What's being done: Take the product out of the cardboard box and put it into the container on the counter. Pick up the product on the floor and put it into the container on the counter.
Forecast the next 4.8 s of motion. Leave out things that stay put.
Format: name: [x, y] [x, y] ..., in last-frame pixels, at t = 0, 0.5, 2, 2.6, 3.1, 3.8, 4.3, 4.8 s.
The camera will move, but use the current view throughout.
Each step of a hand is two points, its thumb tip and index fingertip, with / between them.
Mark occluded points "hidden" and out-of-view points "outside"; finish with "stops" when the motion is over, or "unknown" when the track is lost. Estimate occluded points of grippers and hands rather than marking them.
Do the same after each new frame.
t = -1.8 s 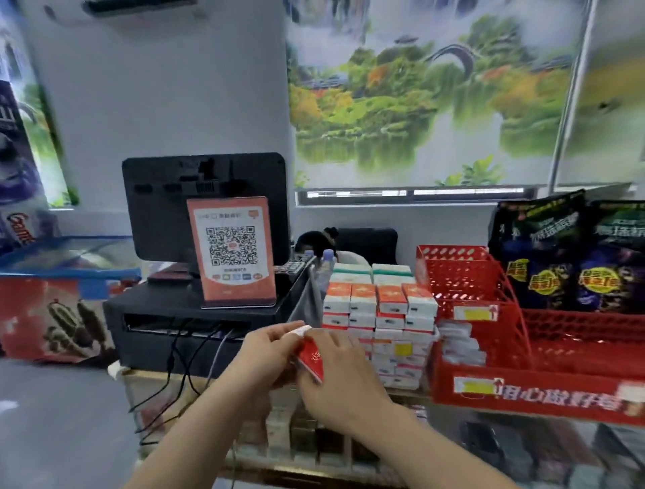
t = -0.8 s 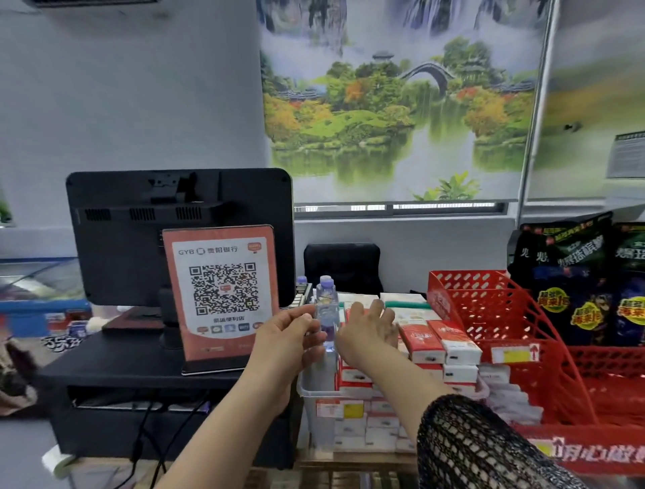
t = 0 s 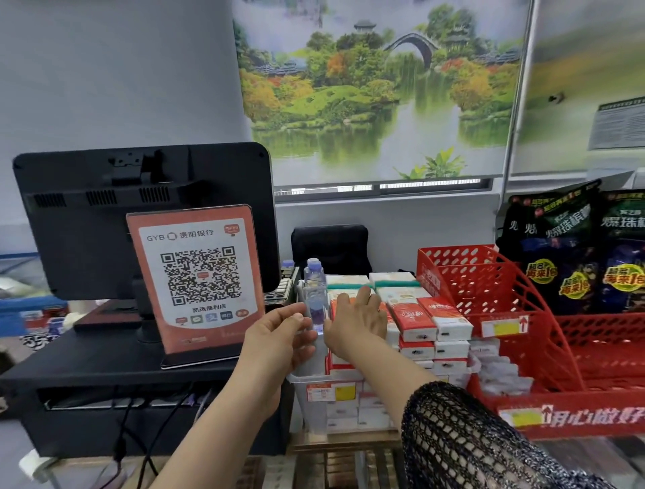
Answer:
left hand: [299, 314]/[309, 304] [329, 315]/[339, 305] outside outside outside outside outside outside
right hand: [328, 314]/[344, 296] [379, 290]/[379, 282] outside outside outside outside outside outside

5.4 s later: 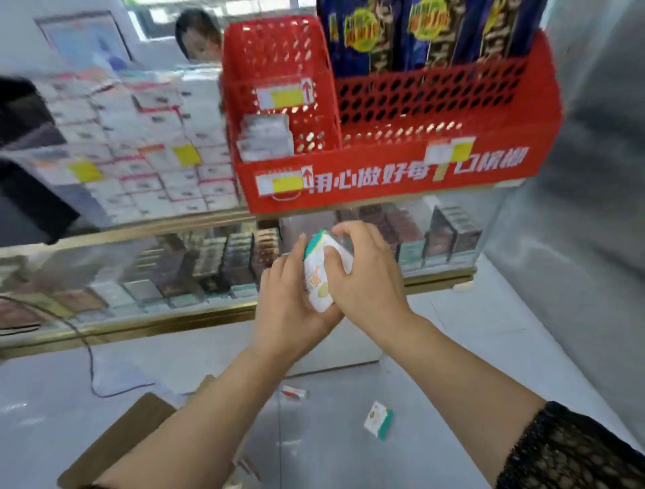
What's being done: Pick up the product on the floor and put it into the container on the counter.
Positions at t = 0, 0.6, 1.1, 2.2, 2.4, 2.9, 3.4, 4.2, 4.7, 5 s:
white and teal tissue pack: [326, 270] outside outside [127, 51] [128, 58] [124, 58] [131, 59] stops
left hand: [351, 297]/[304, 232] [112, 66]/outside outside outside outside outside outside outside [454, 305]/[451, 306] [414, 370]/[416, 383]
right hand: [327, 246]/[331, 231] outside outside [134, 66]/[123, 39] [138, 67]/[127, 49] [132, 63]/[125, 50] outside outside/[385, 16] [489, 312]/[473, 321] [435, 388]/[429, 391]

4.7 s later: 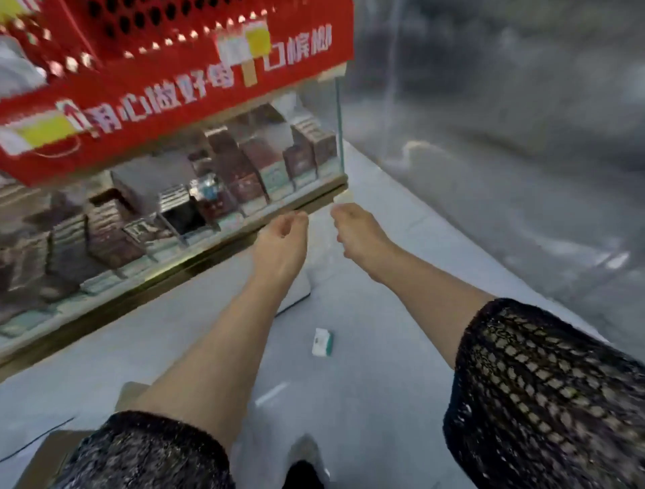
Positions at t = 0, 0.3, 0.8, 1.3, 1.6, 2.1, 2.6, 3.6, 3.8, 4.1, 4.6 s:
white and teal tissue pack: [322, 342] [322, 342] [322, 342] [323, 338] [324, 338] [318, 327] [304, 311] [177, 179] [13, 94] hidden hidden
left hand: [301, 211]/[306, 214] [318, 289]/[321, 300] [311, 333]/[314, 338] [326, 339]/[317, 336] [334, 349]/[312, 333] [327, 335]/[304, 321] [315, 319]/[288, 304] [234, 192]/[130, 155] [122, 126]/outside outside unknown
right hand: [335, 205]/[326, 220] [340, 296]/[339, 301] [329, 338]/[328, 343] [326, 324]/[328, 327] [328, 318]/[331, 319] [328, 313]/[331, 314] [306, 291]/[309, 294] [186, 111]/[201, 123] outside/[72, 11] outside unknown

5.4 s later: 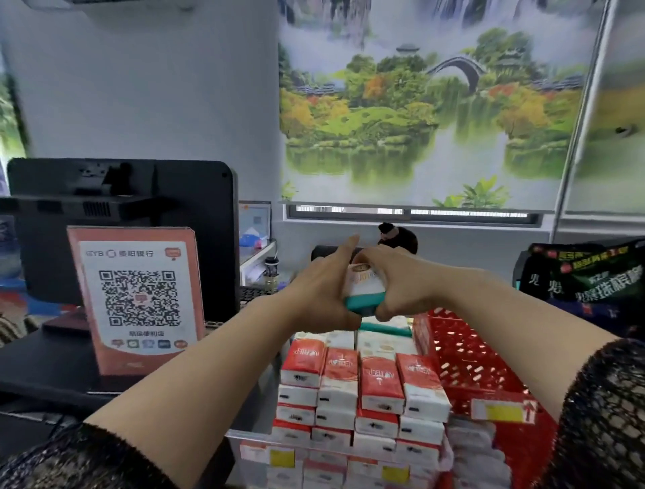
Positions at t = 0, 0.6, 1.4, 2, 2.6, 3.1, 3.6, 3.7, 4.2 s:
white and teal tissue pack: [364, 287] [388, 297] [381, 313] stops
left hand: [362, 318]/[357, 228] [319, 261]/[311, 214] [340, 266]/[335, 226] [340, 277]/[333, 238] [354, 326]/[347, 276] outside/[428, 422] outside outside outside
right hand: [373, 318]/[356, 267] [395, 302]/[395, 285] [381, 315]/[381, 299] [382, 306]/[382, 274] [399, 294]/[402, 293] [481, 444]/[471, 429] outside outside outside

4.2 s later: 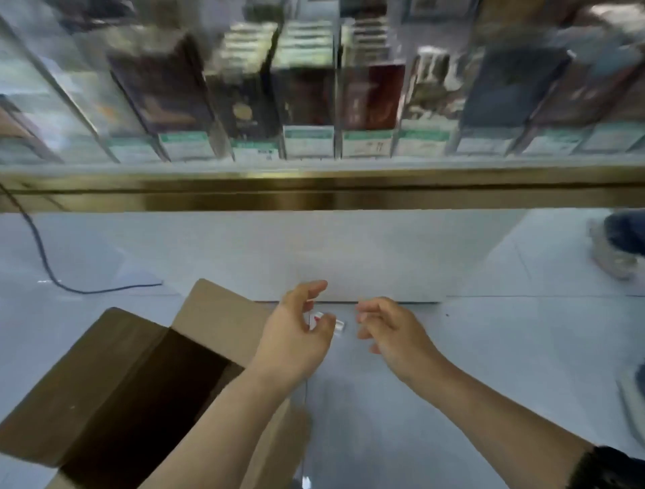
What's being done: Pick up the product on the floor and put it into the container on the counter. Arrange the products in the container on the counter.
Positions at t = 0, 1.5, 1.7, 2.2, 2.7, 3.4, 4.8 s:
red and white tissue pack: [329, 322] [326, 320] [325, 321] [321, 319] [325, 300] outside hidden
left hand: [327, 310]/[327, 276] [315, 290]/[316, 270] [314, 291]/[315, 271] [309, 288]/[309, 265] [312, 271]/[313, 241] unknown
right hand: [360, 311]/[353, 311] [325, 329]/[329, 321] [329, 330]/[329, 321] [324, 324]/[327, 309] [323, 313]/[327, 298] [375, 12]/outside unknown

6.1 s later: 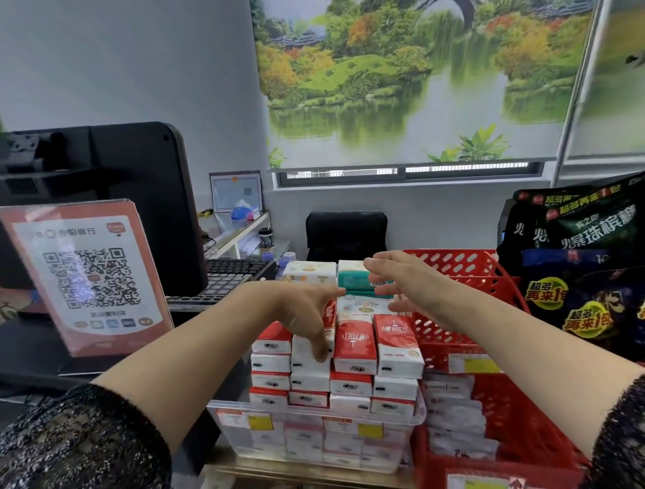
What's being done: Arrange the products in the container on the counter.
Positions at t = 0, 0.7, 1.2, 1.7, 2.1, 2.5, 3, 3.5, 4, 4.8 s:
left hand: [328, 353]/[347, 285] [319, 286]/[319, 247] [303, 326]/[301, 298] [284, 276]/[290, 257] [296, 194]/[293, 182] [280, 209]/[280, 197] [242, 266]/[251, 249] [213, 353]/[227, 334] [237, 300]/[246, 295] [273, 312]/[285, 313]
right hand: [362, 259]/[367, 255] [362, 268]/[355, 261] [310, 321]/[302, 314] [325, 296]/[317, 287] [343, 214]/[348, 207] [348, 209]/[332, 214] [388, 256]/[375, 256] [434, 336]/[402, 326] [428, 301]/[401, 329] [387, 332]/[372, 330]

